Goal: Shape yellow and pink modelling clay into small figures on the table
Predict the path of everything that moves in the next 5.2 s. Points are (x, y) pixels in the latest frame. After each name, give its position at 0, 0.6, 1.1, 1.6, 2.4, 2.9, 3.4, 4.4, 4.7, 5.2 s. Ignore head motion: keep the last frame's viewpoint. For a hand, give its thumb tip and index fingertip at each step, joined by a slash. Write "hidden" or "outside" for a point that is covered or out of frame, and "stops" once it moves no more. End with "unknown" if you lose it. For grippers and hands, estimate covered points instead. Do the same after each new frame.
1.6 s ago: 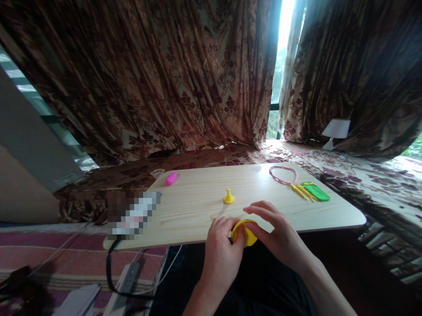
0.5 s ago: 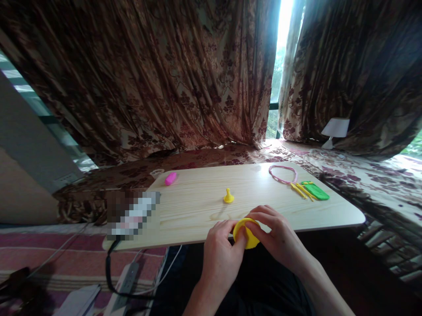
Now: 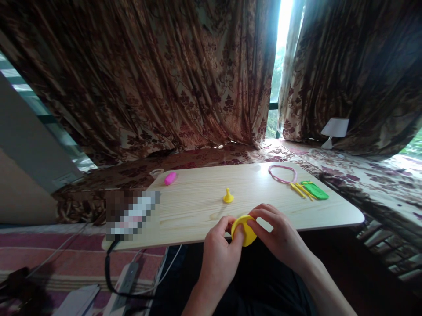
yellow clay bowl-shaped cap: (245, 230) (247, 235) (250, 238) (248, 234) (247, 231) (248, 234) (247, 232) (251, 239) (250, 235) (253, 238)
left hand: (240, 226)/(241, 223) (243, 230)/(247, 223) (244, 230)/(250, 229) (243, 228)/(247, 226) (242, 225)/(243, 219) (241, 225)/(244, 218) (238, 225)/(242, 222) (241, 227)/(245, 223) (240, 225)/(241, 222) (243, 227)/(245, 225)

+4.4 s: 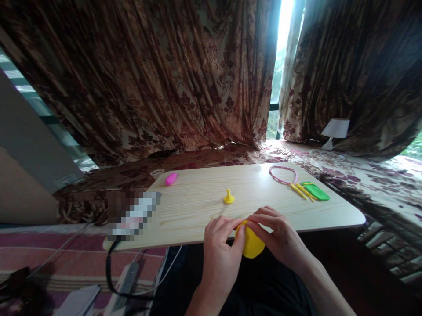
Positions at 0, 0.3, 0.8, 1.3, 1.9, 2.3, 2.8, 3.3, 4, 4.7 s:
yellow clay bowl-shaped cap: (251, 240) (250, 236) (254, 239) (249, 229) (246, 229) (246, 230) (248, 230) (246, 227) (240, 218) (223, 176)
left hand: (241, 228)/(246, 223) (240, 226)/(241, 223) (243, 228)/(245, 226) (241, 226)/(242, 224) (240, 223)/(242, 223) (239, 224)/(241, 222) (240, 227)/(243, 224) (237, 226)/(239, 219) (231, 220)/(235, 212) (218, 181)/(221, 171)
right hand: (250, 225)/(243, 227) (252, 224)/(246, 223) (253, 223)/(244, 221) (252, 221)/(245, 219) (251, 223)/(245, 225) (250, 223)/(246, 226) (251, 223)/(246, 221) (250, 222)/(245, 220) (254, 216)/(250, 207) (229, 171)/(228, 168)

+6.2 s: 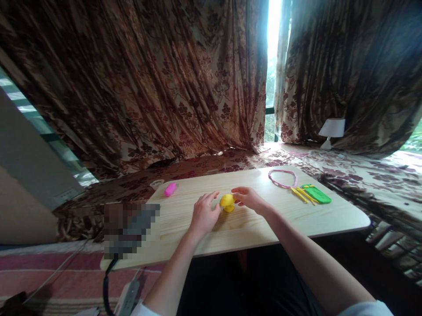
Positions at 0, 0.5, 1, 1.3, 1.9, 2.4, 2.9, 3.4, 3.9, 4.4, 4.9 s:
yellow clay bowl-shaped cap: (227, 200) (227, 200) (227, 200) (227, 200) (227, 200) (227, 200) (228, 200) (228, 200) (227, 198) (229, 198) (210, 183)
left hand: (217, 204)/(220, 193) (183, 211)/(184, 199) (136, 226)/(137, 211) (200, 200)/(198, 194) (219, 200)/(218, 196) (220, 200)/(219, 197) (217, 198)/(215, 195) (227, 199)/(221, 184) (227, 206)/(231, 192) (231, 200)/(230, 193) (215, 189)/(209, 178)
right hand: (232, 193)/(231, 193) (243, 198)/(240, 195) (248, 198)/(246, 195) (244, 195)/(241, 193) (233, 196)/(231, 195) (233, 197)/(232, 195) (236, 196)/(235, 194) (238, 198)/(239, 192) (238, 201)/(239, 196) (229, 204)/(231, 200) (229, 203)/(230, 200)

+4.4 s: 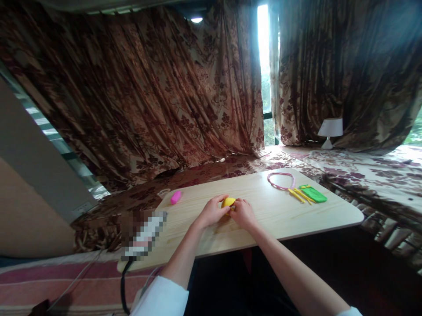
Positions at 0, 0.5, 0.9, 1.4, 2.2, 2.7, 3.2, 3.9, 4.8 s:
yellow clay bowl-shaped cap: (229, 202) (211, 189) (224, 219) (229, 229) (200, 216) stops
left hand: (230, 203)/(229, 197) (214, 194)/(209, 185) (215, 218)/(222, 214) (223, 227)/(227, 222) (224, 212)/(227, 211) (233, 211)/(237, 208) (235, 214)/(241, 211) stops
right hand: (229, 208)/(231, 203) (229, 206)/(230, 203) (234, 214)/(231, 210) (229, 226)/(226, 227) (224, 205)/(224, 205) (238, 197)/(230, 200) (235, 206)/(231, 209) stops

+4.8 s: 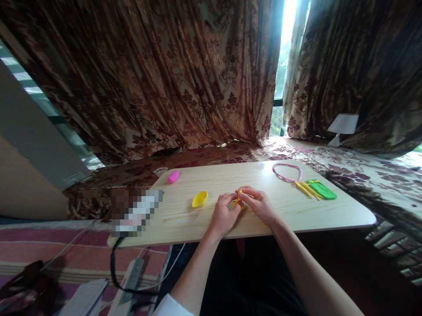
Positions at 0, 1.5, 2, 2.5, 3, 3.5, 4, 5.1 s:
left hand: (242, 202)/(244, 198) (237, 202)/(236, 201) (237, 203)/(236, 202) (235, 201)/(237, 200) (235, 204)/(237, 201) (234, 206)/(235, 201) (231, 207)/(232, 201) (231, 211)/(235, 207)
right hand: (241, 195)/(235, 194) (248, 203)/(237, 203) (248, 203)/(237, 203) (249, 203)/(236, 202) (246, 203)/(236, 202) (235, 198)/(233, 197) (240, 195)/(235, 196) (248, 206)/(235, 203)

